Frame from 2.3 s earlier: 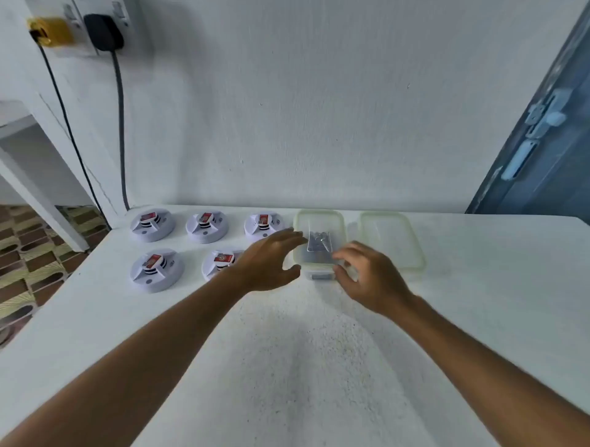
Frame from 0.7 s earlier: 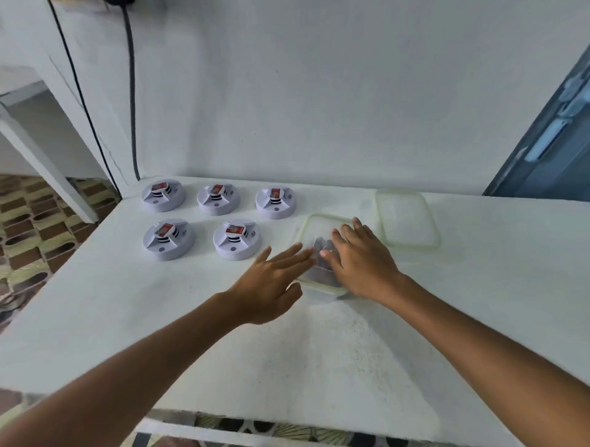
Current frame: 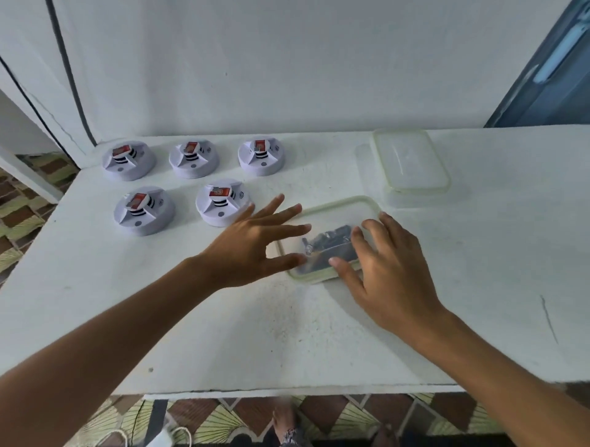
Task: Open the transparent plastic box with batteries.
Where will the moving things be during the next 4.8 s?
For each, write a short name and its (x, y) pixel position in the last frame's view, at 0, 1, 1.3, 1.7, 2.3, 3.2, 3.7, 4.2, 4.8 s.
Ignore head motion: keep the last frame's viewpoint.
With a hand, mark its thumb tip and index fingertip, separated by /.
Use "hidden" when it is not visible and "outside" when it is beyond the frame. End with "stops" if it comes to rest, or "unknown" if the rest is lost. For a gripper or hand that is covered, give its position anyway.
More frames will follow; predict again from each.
clear plastic box with batteries: (332, 245) (347, 259) (348, 259) (352, 256) (355, 256) (356, 259) (350, 257) (347, 259) (353, 260)
clear lid with green rim: (332, 237) (343, 238) (343, 237) (347, 234) (352, 235) (350, 235) (347, 237) (343, 238) (349, 237)
left hand: (304, 254)/(310, 224) (326, 253)/(339, 228) (329, 252)/(340, 227) (357, 276)/(333, 226) (358, 246)/(342, 221) (348, 255)/(344, 223) (330, 248)/(337, 230) (316, 244)/(328, 223) (331, 271)/(330, 241)
right hand: (339, 252)/(362, 237) (333, 267)/(331, 276) (335, 265)/(337, 277) (398, 221)/(403, 217) (362, 268)/(369, 271) (404, 244)/(410, 248) (364, 252)/(368, 251) (334, 267)/(338, 270) (413, 223)/(419, 227)

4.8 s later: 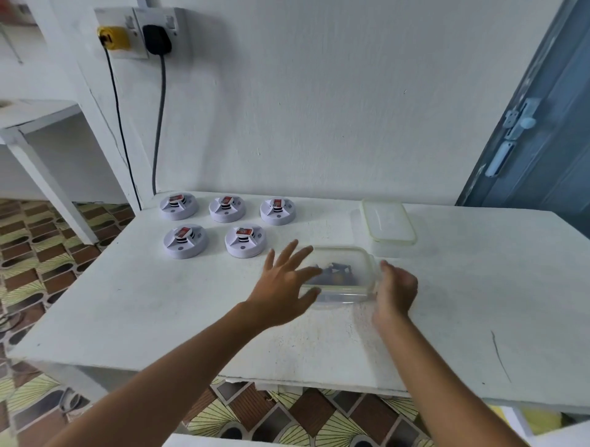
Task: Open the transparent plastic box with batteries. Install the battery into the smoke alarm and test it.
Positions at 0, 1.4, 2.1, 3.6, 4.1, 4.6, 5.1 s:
clear plastic box with batteries: (336, 278) (319, 280) (312, 268) (315, 267) (317, 272) (321, 257) (325, 224)
clear lid with green rim: (336, 269) (316, 223) (254, 234) (310, 285) (318, 288) (322, 273) (325, 238)
left hand: (320, 287)/(321, 268) (291, 220)/(273, 211) (231, 229)/(231, 213) (283, 288)/(278, 272) (291, 316)/(293, 291) (307, 294)/(303, 268) (309, 253)/(305, 234)
right hand: (384, 261)/(390, 266) (328, 236)/(345, 241) (316, 294)/(310, 283) (324, 309)/(319, 305) (356, 316)/(355, 290) (338, 312)/(347, 306) (337, 261)/(346, 249)

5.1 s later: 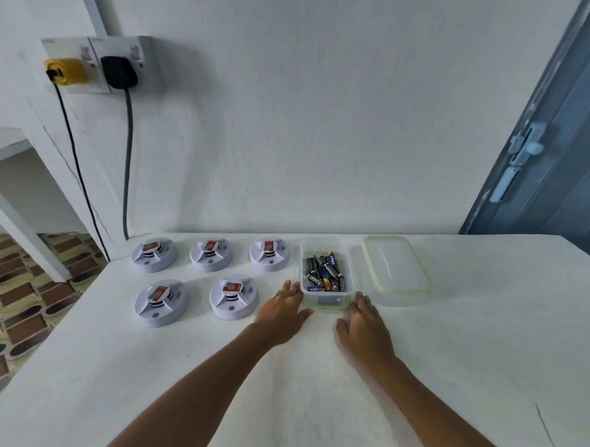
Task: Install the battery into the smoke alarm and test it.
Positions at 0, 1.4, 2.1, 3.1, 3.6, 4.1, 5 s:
clear plastic box with batteries: (325, 273) (334, 260) stops
clear lid with green rim: (326, 288) (328, 274) stops
empty clear plastic box: (393, 272) (393, 272) (407, 267) (405, 259) (409, 259) (411, 257) (420, 260)
clear lid with green rim: (396, 264) (396, 264) (410, 260) (401, 253) (404, 254) stops
left hand: (310, 307)/(303, 281) (433, 286)/(427, 251) (423, 266)/(410, 281) (427, 252)/(406, 235) (423, 254)/(407, 234) (425, 252)/(408, 232) (436, 255)/(410, 240)
right hand: (344, 320)/(352, 298) (438, 283)/(431, 252) (437, 277)/(440, 285) (443, 252)/(453, 239) (437, 256)/(436, 264) (457, 256)/(477, 264) (449, 262)/(459, 260)

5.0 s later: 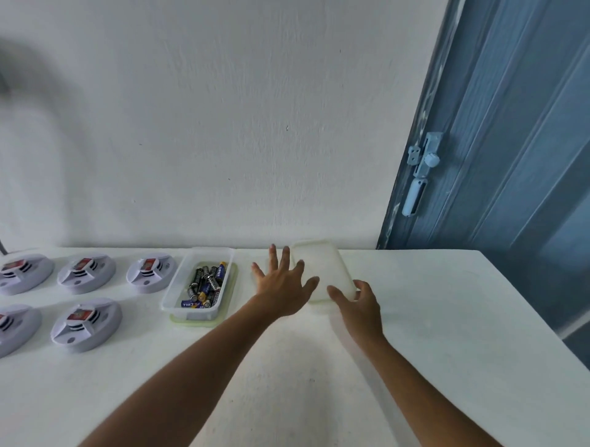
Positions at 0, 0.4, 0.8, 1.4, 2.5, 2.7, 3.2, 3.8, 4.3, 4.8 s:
empty clear plastic box: (322, 278) (317, 282) (319, 282) (317, 283) (320, 285) (320, 287) (309, 301) (302, 305) (309, 289) (297, 282)
clear lid with green rim: (323, 271) (319, 273) (320, 274) (318, 275) (322, 277) (321, 278) (310, 291) (278, 215) (257, 246) (292, 293)
left hand: (316, 278)/(301, 259) (314, 284)/(299, 258) (315, 284)/(300, 259) (328, 311)/(323, 284) (294, 287)/(292, 268) (294, 286)/(293, 266) (282, 272)/(266, 264) (304, 213)/(280, 199) (243, 238)/(247, 231) (271, 275)/(280, 285)
right hand: (329, 286)/(349, 281) (320, 296)/(329, 304) (321, 297)/(327, 306) (340, 269)/(345, 277) (325, 294)/(346, 303) (370, 273)/(387, 270) (331, 299)/(339, 298) (288, 233)/(284, 223) (326, 314)/(313, 316) (304, 309)/(283, 295)

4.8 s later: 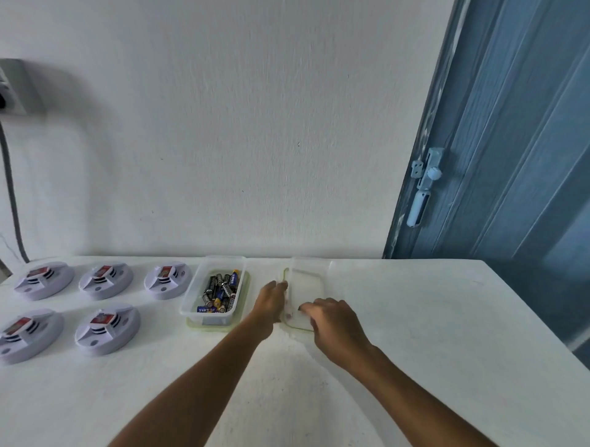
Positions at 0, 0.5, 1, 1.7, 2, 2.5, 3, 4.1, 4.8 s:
left hand: (283, 281)/(292, 291) (280, 304)/(278, 287) (294, 339)/(286, 300) (291, 336)/(283, 305) (278, 315)/(263, 273) (201, 335)/(182, 280) (203, 337)/(172, 289) (221, 339)/(207, 316) (222, 344)/(201, 320)
right hand: (316, 313)/(296, 300) (343, 306)/(336, 285) (316, 340)/(328, 315) (314, 336)/(323, 317) (331, 315)/(340, 293) (228, 334)/(245, 296) (214, 338)/(250, 296) (266, 365)/(264, 356) (268, 359)/(274, 367)

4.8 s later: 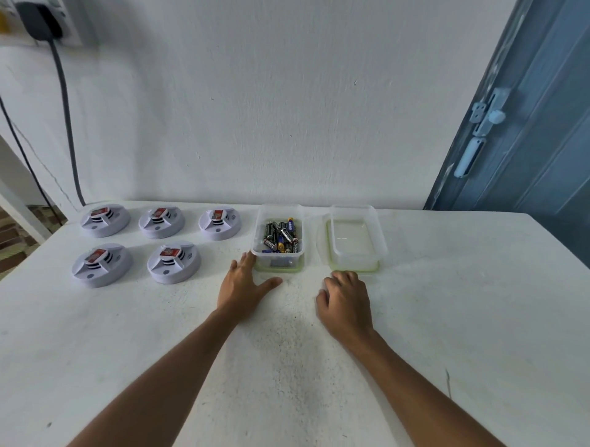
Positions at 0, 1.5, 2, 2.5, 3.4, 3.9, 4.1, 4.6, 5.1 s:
round white smoke alarm: (174, 262) (181, 263) (145, 243) (138, 249) (172, 209) (315, 192) (333, 190) (342, 188) (326, 187)
white mounting plate: hidden hidden (166, 243) (162, 250) (173, 265) stops
small black battery: hidden hidden hidden hidden (182, 222) (321, 204) (339, 202) (348, 201) (347, 205)
left hand: (281, 278)/(258, 258) (186, 281)/(198, 243) (143, 239)/(169, 221) (128, 240)/(163, 226) (156, 195)/(189, 195) (309, 177)/(315, 177) (330, 176)/(331, 168) (341, 175)/(341, 170) (331, 178)/(326, 168)
right hand: (326, 291)/(329, 300) (186, 264)/(186, 244) (134, 248)/(169, 220) (147, 273)/(165, 242) (187, 226)/(192, 216) (325, 200)/(325, 201) (340, 199)/(339, 201) (353, 199)/(356, 201) (352, 199)/(356, 196)

